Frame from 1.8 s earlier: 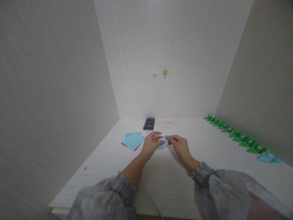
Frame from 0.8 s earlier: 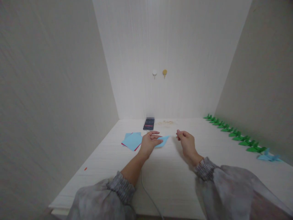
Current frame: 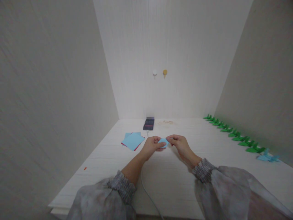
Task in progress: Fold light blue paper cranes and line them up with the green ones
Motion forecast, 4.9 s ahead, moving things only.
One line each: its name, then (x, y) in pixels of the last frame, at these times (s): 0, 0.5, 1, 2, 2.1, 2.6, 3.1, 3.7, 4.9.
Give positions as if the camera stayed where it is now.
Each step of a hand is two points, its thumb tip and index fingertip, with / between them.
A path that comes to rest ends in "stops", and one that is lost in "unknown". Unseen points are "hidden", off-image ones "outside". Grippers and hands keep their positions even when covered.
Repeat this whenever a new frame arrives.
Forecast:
partly folded light blue paper: (163, 143) (164, 144) (164, 146) (163, 142) (163, 143) (163, 146) (164, 149) (163, 151) (163, 151)
left hand: (166, 143)/(164, 141) (165, 144)/(164, 145) (166, 146)/(164, 146) (162, 142)/(162, 145) (162, 142)/(161, 145) (164, 145)/(162, 145) (163, 151)/(161, 148) (162, 151)/(163, 150) (162, 153)/(162, 153)
right hand: (167, 138)/(167, 140) (167, 137)/(167, 140) (165, 142)/(167, 145) (167, 139)/(170, 146) (167, 139)/(170, 146) (165, 142)/(169, 150) (166, 145)/(169, 151) (165, 154)/(165, 155) (167, 152)/(166, 154)

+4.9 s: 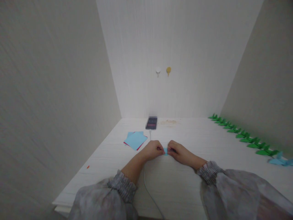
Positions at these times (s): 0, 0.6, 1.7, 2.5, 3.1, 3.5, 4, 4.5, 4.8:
left hand: (164, 152)/(164, 153) (164, 153)/(161, 154) (163, 153)/(162, 150) (163, 154)/(162, 151) (161, 150)/(163, 150) (160, 149)/(165, 148) (163, 153)/(167, 149) (164, 153)/(165, 145) (165, 152)/(164, 146)

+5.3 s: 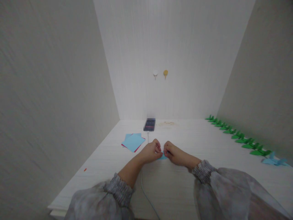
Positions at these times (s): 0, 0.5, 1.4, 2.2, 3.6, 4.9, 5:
partly folded light blue paper: (163, 156) (163, 157) (163, 157) (164, 155) (163, 154) (161, 151) (161, 150)
right hand: (167, 154)/(166, 156) (167, 154)/(166, 155) (167, 154)/(166, 154) (167, 153)/(165, 151) stops

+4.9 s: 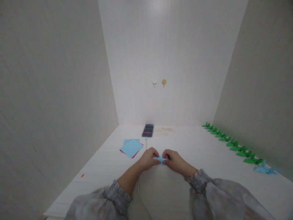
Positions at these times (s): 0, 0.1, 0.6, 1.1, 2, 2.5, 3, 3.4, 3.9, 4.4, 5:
left hand: (160, 162)/(158, 157) (160, 161)/(159, 157) (160, 159)/(159, 151) (164, 159)/(162, 152) (164, 160)/(163, 158) (164, 168)/(163, 164) (164, 164)/(163, 164) (162, 163)/(161, 164) (162, 162)/(161, 164) (162, 163)/(161, 163) (161, 166)/(161, 162)
right hand: (164, 162)/(165, 159) (163, 160)/(164, 157) (165, 157)/(165, 156) (166, 158)/(164, 155) (169, 160)/(167, 162) (167, 166)/(166, 167) (168, 162)/(168, 164) stops

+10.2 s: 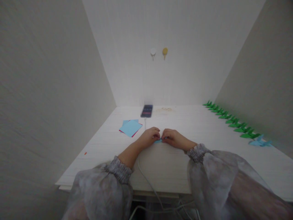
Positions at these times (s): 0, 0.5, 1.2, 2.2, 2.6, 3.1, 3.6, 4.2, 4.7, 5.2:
partly folded light blue paper: (159, 141) (160, 140) (161, 140) (161, 139) (161, 140) (162, 139) (161, 139) (162, 138) (160, 130) (162, 127)
left hand: (159, 139)/(161, 138) (158, 140)/(160, 140) (160, 142)/(158, 140) (160, 142)/(158, 140) (160, 142)/(157, 141) (161, 142)/(158, 141) (159, 143)/(158, 142) (159, 143)/(159, 137) (160, 134)/(159, 134) (163, 131)/(163, 132)
right hand: (163, 140)/(162, 141) (163, 140)/(163, 140) (164, 139)/(164, 140) (164, 140)/(162, 137) (164, 139)/(162, 137) (162, 140)/(162, 137) (165, 140)/(162, 137) (163, 140)/(162, 137) (163, 131)/(163, 126) (161, 129)/(163, 130)

